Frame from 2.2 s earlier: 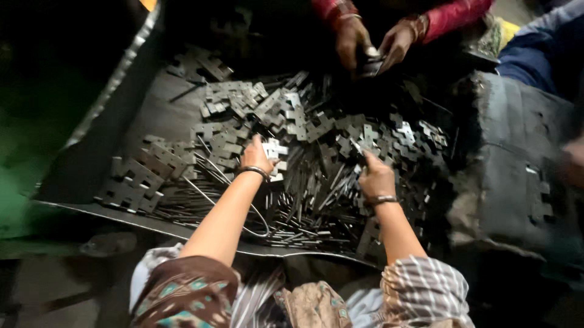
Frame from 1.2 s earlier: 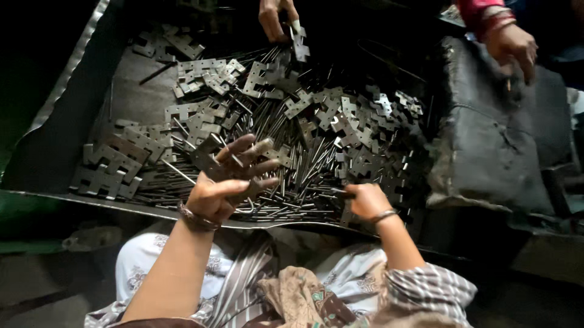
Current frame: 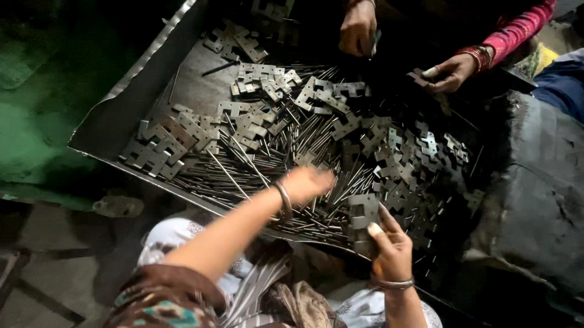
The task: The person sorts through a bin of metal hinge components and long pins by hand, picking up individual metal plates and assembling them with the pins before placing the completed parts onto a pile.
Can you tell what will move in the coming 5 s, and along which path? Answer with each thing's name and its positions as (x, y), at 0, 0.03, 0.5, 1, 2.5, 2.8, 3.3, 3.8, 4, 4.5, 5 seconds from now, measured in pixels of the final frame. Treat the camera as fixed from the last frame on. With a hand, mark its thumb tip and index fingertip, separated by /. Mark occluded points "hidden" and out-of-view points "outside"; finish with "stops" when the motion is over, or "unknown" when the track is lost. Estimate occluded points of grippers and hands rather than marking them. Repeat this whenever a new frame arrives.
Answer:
notched steel hinge plate: (363, 217) (366, 218) (384, 218) (582, 207) hidden hidden hidden hidden hidden hidden hidden
notched steel hinge plate: (365, 230) (368, 231) (384, 232) outside hidden hidden hidden hidden hidden hidden hidden
notched steel hinge plate: hidden hidden hidden hidden (415, 221) (401, 221) (412, 233) (464, 215) outside (564, 219) (564, 219)
notched steel hinge plate: hidden hidden hidden hidden (355, 197) (349, 205) (354, 198) (458, 212) outside (554, 216) (554, 216)
notched steel hinge plate: hidden hidden hidden hidden hidden hidden hidden hidden hidden (369, 206) (345, 182)
notched steel hinge plate: hidden hidden hidden hidden hidden hidden hidden hidden hidden (398, 209) (411, 222)
left hand: (325, 177)/(317, 183) (311, 160)/(299, 163) (284, 154)/(269, 128) (335, 232)/(340, 232) (346, 192)/(344, 191) (342, 198)/(343, 192) (367, 218)/(371, 205) (399, 232)/(394, 213) (352, 237)/(358, 220) (358, 202)/(362, 198) (336, 162)/(339, 156)
right hand: (370, 228)/(378, 203) (374, 228)/(379, 204) (395, 230)/(390, 207) (554, 230)/outside (428, 246)/(425, 226) (410, 242)/(406, 221) (415, 242)/(421, 223) (473, 232)/(485, 214) (583, 227)/outside (400, 217)/(414, 202) (415, 231)/(416, 218)

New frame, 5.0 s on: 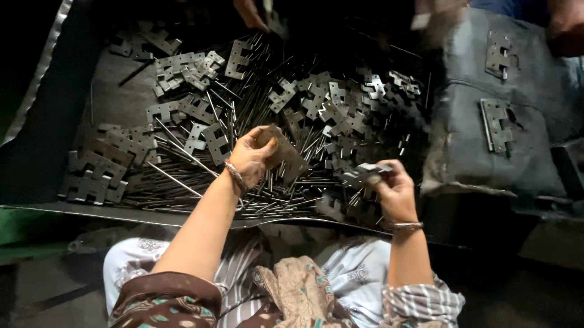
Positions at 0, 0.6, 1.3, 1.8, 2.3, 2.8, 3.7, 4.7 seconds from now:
notched steel hinge plate: (284, 155) (270, 166) (238, 166) (293, 193) (411, 157) (512, 143) (522, 154) hidden
notched steel hinge plate: (365, 175) (333, 181) (348, 180) (305, 192) (416, 160) (518, 146) (530, 155) hidden
notched steel hinge plate: (217, 144) (217, 144) (217, 144) (217, 144) hidden hidden (226, 176) (212, 173)
notched steel hinge plate: hidden hidden hidden hidden hidden hidden (339, 178) (314, 173)
left hand: (272, 137)/(274, 130) (271, 167)/(266, 166) (257, 173)/(259, 161) (278, 173)/(300, 171) (238, 142)/(220, 134) (239, 161)/(213, 133) (226, 166)/(197, 136) (189, 173)/(194, 165)
right hand: (371, 182)/(369, 170) (330, 194)/(339, 162) (346, 185)/(349, 171) (319, 199)/(324, 173) (419, 176)/(414, 151) (487, 149)/(486, 135) (334, 197)/(333, 173) (326, 186)/(314, 169)

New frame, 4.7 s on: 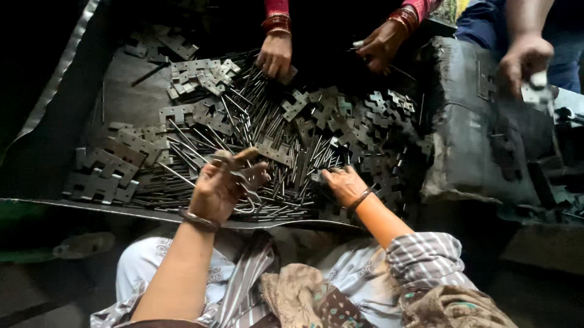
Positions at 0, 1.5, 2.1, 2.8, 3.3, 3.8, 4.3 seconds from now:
U-shaped wire tool: (187, 164) (187, 164) (187, 164) (198, 189) (209, 214) (177, 142) hidden
notched steel hinge plate: (239, 170) (272, 171) (350, 181) (506, 144) hidden hidden hidden
notched steel hinge plate: (324, 176) (343, 171) (356, 187) (512, 147) hidden hidden hidden
left hand: (228, 167)/(232, 160) (263, 152)/(277, 145) (224, 176)/(198, 167) (221, 181)/(214, 180) (299, 193)/(297, 196) (143, 169)/(121, 155) (146, 182)/(131, 169)
right hand: (335, 188)/(324, 171) (342, 184)/(346, 163) (365, 200)/(356, 181) (476, 164)/(490, 144) (299, 223)/(293, 203) (222, 155)/(201, 122) (173, 166)/(154, 158)

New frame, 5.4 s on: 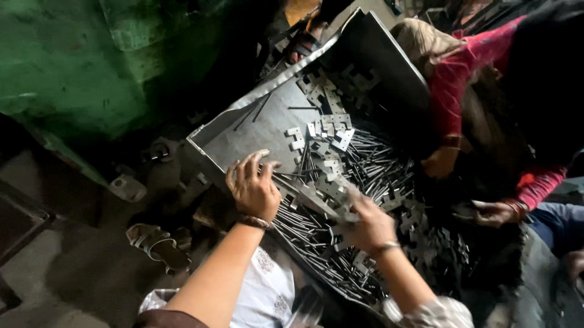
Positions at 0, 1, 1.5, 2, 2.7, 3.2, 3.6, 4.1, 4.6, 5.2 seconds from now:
U-shaped wire tool: (310, 196) (391, 227) (289, 213) (296, 215) (376, 241) (315, 244) (354, 236) (447, 310) (467, 304) outside
left hand: (268, 174)/(276, 163) (264, 171)/(273, 161) (259, 172)/(268, 161) (260, 167)/(269, 157) (259, 167)/(267, 158) (258, 167)/(266, 162) (255, 166)/(263, 163) (240, 171)/(247, 165) (228, 162)/(223, 156) (255, 171)/(257, 168)
right hand: (339, 224)/(347, 185) (398, 261)/(415, 230) (324, 237)/(307, 199) (336, 234)/(317, 197) (397, 281)/(399, 240) (360, 275)/(344, 234) (381, 262)/(374, 225) outside/(458, 310) (444, 308)/(469, 324) outside

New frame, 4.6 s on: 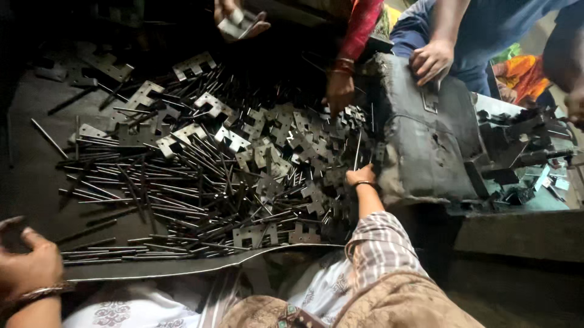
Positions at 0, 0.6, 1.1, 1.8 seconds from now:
U-shaped wire tool: (356, 153) (339, 200) (336, 213) hidden
left hand: (33, 242)/(24, 240) (51, 235)/(45, 233) (66, 239)/(57, 231) (202, 225)/(196, 210)
right hand: (346, 170)/(371, 162) (355, 230)/(360, 216) (348, 237)/(357, 214) (101, 276)/(73, 227)

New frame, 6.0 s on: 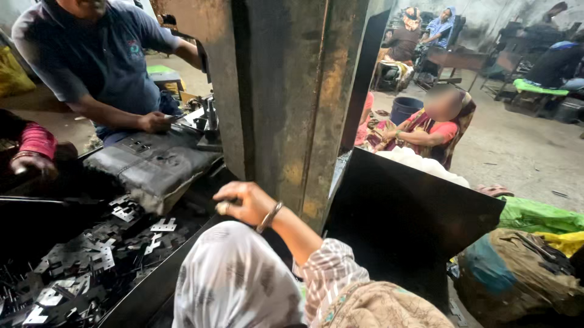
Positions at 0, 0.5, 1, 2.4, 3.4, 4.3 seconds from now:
shiny steel hinge plate: hidden hidden hidden outside outside (186, 167)
dark steel hinge plate: hidden hidden hidden (145, 286) (152, 274) (190, 166)
right hand: (218, 212)/(214, 201) (181, 218)/(178, 202) (172, 234)/(170, 223) (154, 286)/(147, 285) (162, 272)/(153, 267) (200, 173)/(190, 160)

